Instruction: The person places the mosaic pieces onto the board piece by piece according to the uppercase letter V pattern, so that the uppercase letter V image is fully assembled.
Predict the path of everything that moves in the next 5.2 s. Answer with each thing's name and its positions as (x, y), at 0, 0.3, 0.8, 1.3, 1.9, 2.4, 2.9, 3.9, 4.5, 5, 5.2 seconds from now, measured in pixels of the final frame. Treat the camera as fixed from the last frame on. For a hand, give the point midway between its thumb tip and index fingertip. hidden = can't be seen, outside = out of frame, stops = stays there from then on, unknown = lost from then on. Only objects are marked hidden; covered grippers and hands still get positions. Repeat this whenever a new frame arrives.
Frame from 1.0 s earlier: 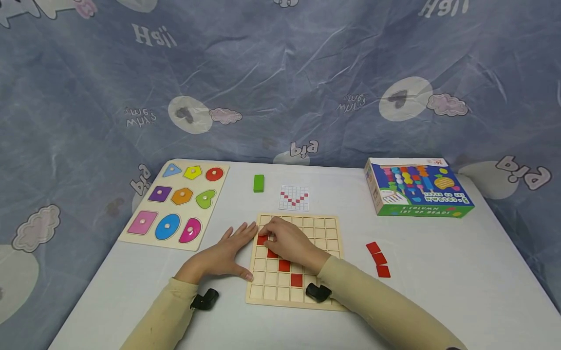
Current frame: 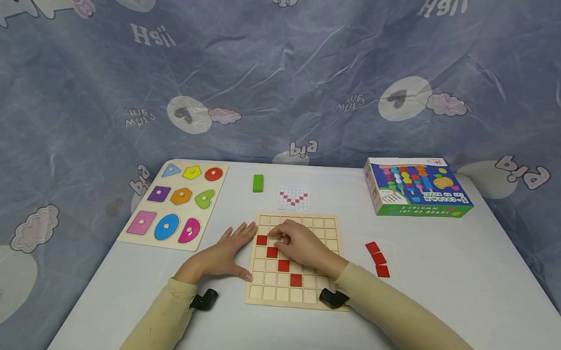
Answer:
red square mosaic tile: (372, 248) (372, 248) (372, 248) (372, 248) (372, 248) (372, 247) (368, 248) (357, 250) (356, 249) (352, 249) (348, 249)
right hand: (278, 240) (286, 241) (302, 249) (324, 251) (354, 249) (373, 247) (372, 248) (361, 250) (361, 247) (358, 247) (356, 248)

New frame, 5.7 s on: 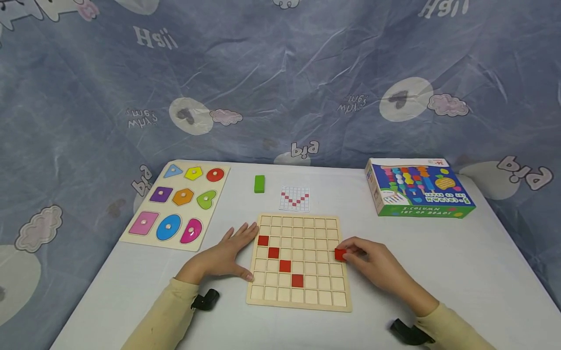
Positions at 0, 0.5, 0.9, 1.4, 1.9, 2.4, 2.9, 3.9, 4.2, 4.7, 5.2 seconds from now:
red square mosaic tile: (340, 255) (326, 262) (317, 265) (310, 268) stops
right hand: (347, 254) (333, 262) (323, 266) (316, 268) (316, 270) (315, 269) (315, 269) (343, 260) (356, 257) (374, 258) (374, 259)

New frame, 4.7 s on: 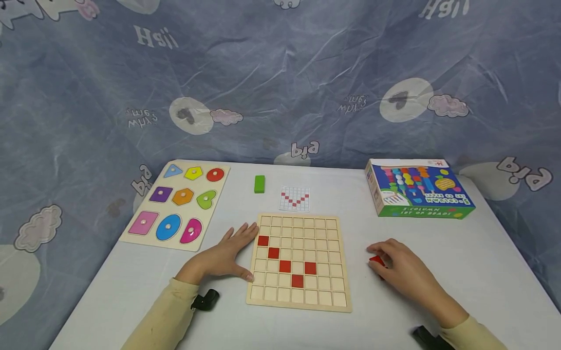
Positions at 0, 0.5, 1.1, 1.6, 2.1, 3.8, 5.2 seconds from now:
red square mosaic tile: (376, 261) (372, 259) (358, 256) (357, 257) (356, 257) (328, 257) (322, 256)
right hand: (374, 258) (374, 259) (362, 258) (360, 259) (361, 257) (336, 257) (329, 257)

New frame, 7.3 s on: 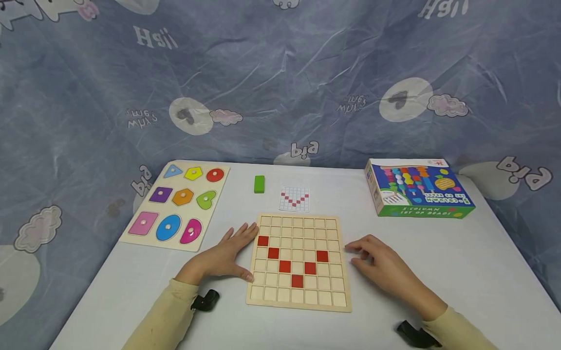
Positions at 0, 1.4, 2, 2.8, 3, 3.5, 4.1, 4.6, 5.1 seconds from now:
red square mosaic tile: hidden (375, 265) (359, 256) (358, 255) (357, 254) (355, 250) (350, 246) (342, 245) (335, 244)
right hand: (355, 254) (378, 268) (363, 258) (362, 256) (361, 255) (361, 250) (358, 246) (350, 245) (343, 245)

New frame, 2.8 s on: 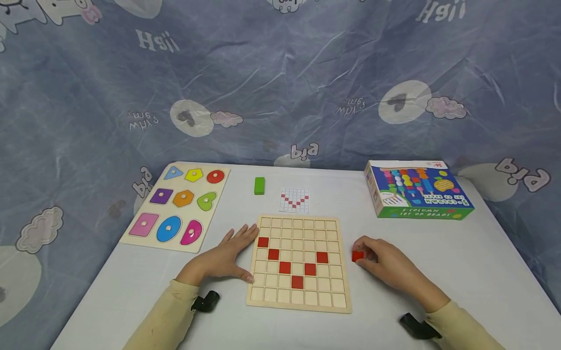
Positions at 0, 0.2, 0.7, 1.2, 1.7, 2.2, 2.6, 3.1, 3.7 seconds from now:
red square mosaic tile: (358, 256) (356, 255) (354, 251) (350, 247) (342, 246) (335, 245) (333, 245) (333, 245) hidden
right hand: (362, 257) (360, 256) (360, 251) (358, 247) (350, 246) (343, 246) stops

